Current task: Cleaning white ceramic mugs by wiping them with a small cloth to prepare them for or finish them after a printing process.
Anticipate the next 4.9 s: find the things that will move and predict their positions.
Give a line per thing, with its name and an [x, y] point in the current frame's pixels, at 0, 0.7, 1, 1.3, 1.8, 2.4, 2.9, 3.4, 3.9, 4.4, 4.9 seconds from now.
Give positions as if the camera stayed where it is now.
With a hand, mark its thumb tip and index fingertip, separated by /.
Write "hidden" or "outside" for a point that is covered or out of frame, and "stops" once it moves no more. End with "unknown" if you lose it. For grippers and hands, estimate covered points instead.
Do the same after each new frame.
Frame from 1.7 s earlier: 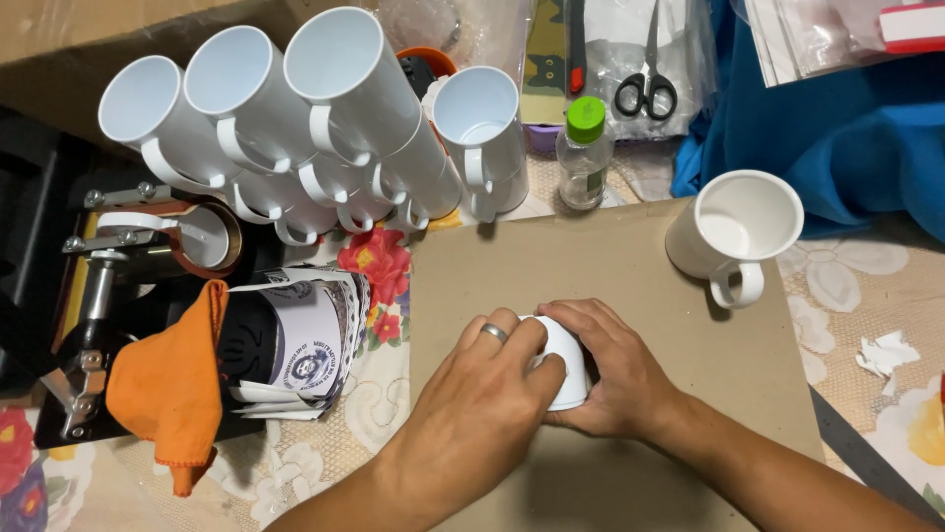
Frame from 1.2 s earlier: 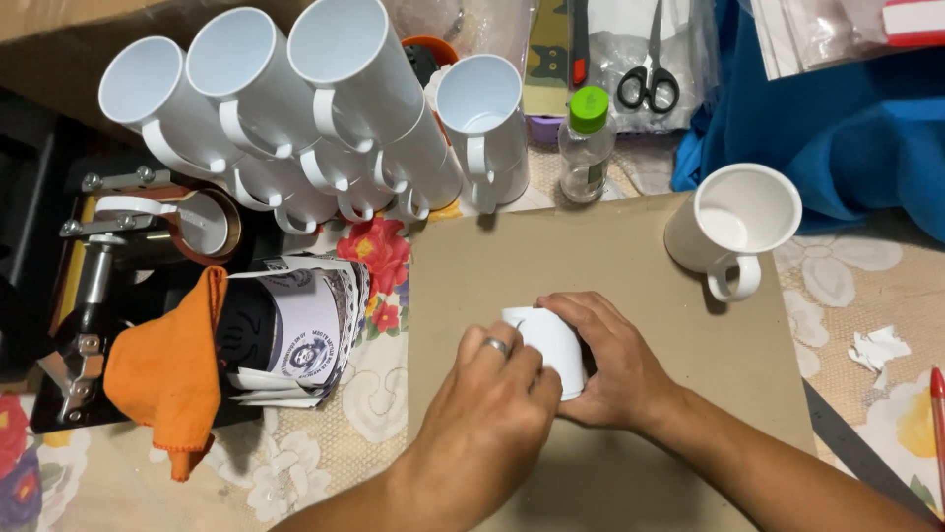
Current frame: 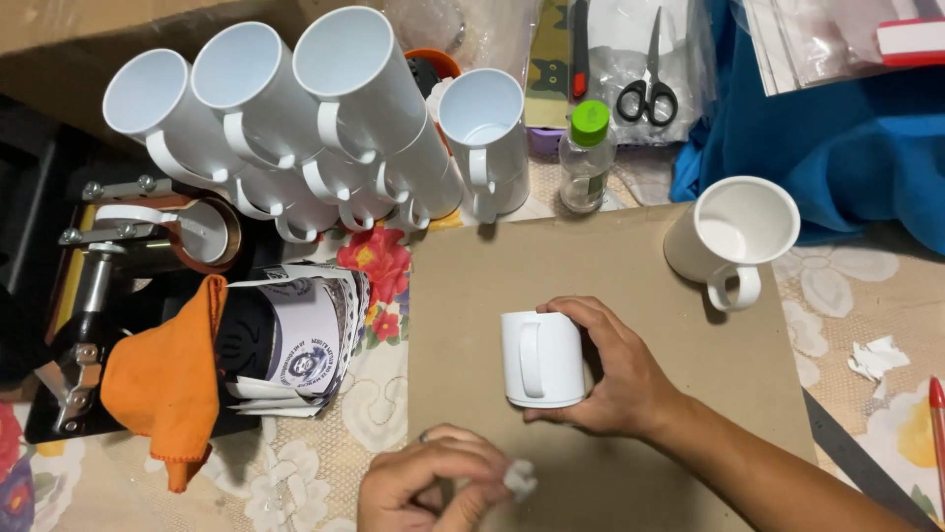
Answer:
small white wiping wad: [520, 477] [541, 367] [582, 493] [525, 460] [548, 344] [540, 345] [583, 421] [488, 391] [508, 346] [549, 346] [559, 357]
left hand: [512, 472]/[508, 482] [521, 379]/[543, 377] [575, 489]/[567, 488] [522, 460]/[507, 459] [546, 376]/[554, 401] [546, 377]/[547, 358] [567, 446]/[570, 438] [482, 410]/[445, 368] [498, 362]/[487, 340] [539, 365]/[527, 327] [564, 439]/[510, 291]
right hand: [528, 428]/[553, 309] [532, 400]/[556, 313] [526, 422]/[559, 316] [523, 421]/[557, 310] [555, 370]/[570, 312] [550, 366]/[577, 323] [536, 389]/[581, 323] [529, 416]/[564, 312] [534, 431]/[535, 306] [543, 408]/[553, 349] [565, 372]/[565, 357]

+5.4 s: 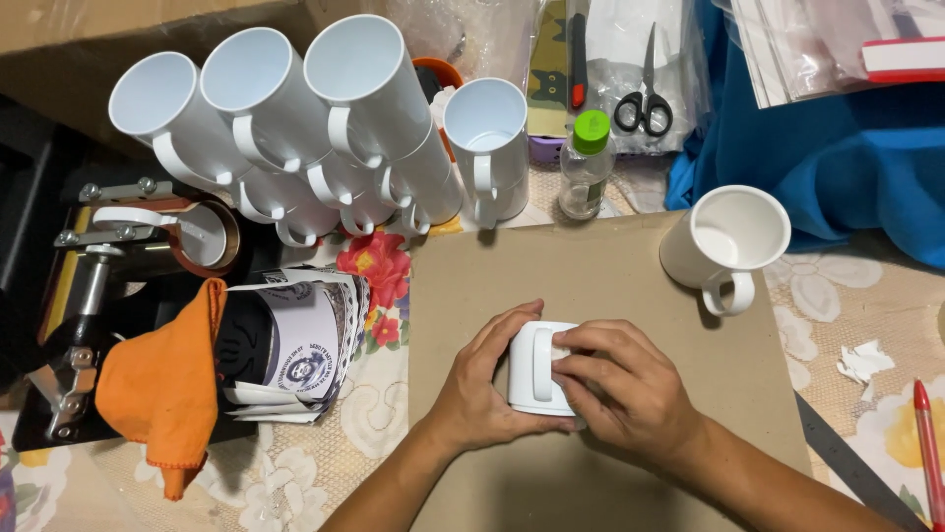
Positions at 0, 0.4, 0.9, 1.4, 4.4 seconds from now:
white ceramic mug: [542, 368] [546, 368] [546, 366] [546, 370] [528, 350]
small white wiping wad: [560, 352] [561, 381] [564, 383] hidden hidden
left hand: [570, 434]/[533, 314] [571, 429]/[539, 319] [570, 432]/[541, 319] [570, 433]/[541, 325] [544, 417]/[511, 306]
right hand: [561, 375]/[561, 364] [559, 393]/[584, 387] [573, 385]/[577, 376] [564, 371]/[575, 366] unknown

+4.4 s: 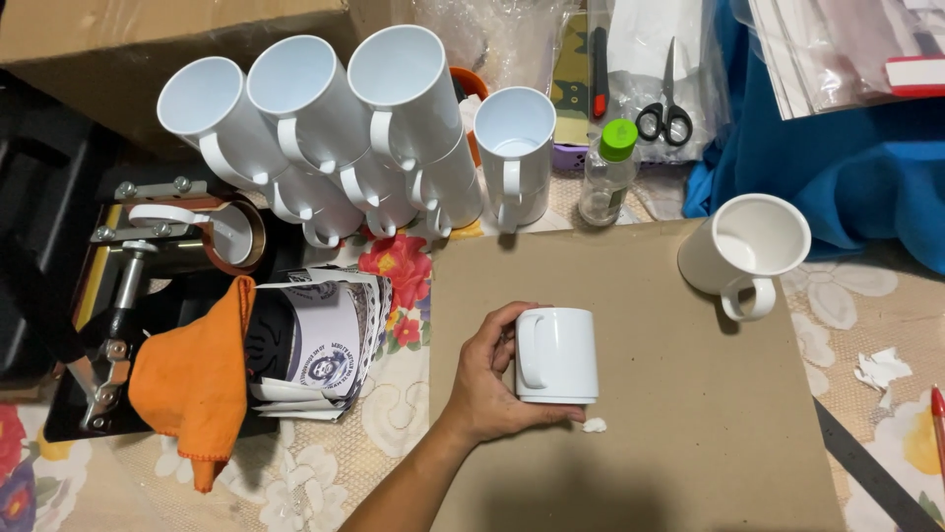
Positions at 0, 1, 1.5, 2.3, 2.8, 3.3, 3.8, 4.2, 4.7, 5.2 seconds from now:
small white wiping wad: hidden [583, 337] [589, 358] [578, 324] [585, 328] [584, 376] [591, 378] [581, 330] [583, 342] [586, 354]
left hand: [574, 420]/[538, 311] [589, 414]/[551, 314] [588, 413]/[551, 312] [595, 413]/[553, 316] stops

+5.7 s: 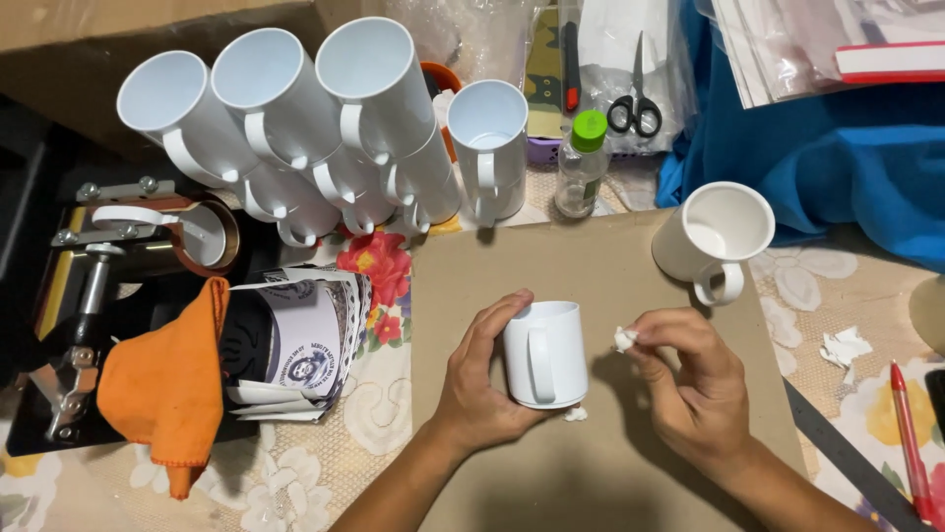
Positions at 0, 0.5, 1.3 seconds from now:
white ceramic mug: [545, 353] [537, 342] [528, 329]
small white wiping wad: [625, 340] [565, 359] [552, 397]
left hand: [573, 404]/[518, 302] [570, 390]/[511, 301] [556, 370]/[502, 292]
right hand: [637, 348]/[645, 338] [572, 369]/[578, 360] [560, 393]/[564, 381]

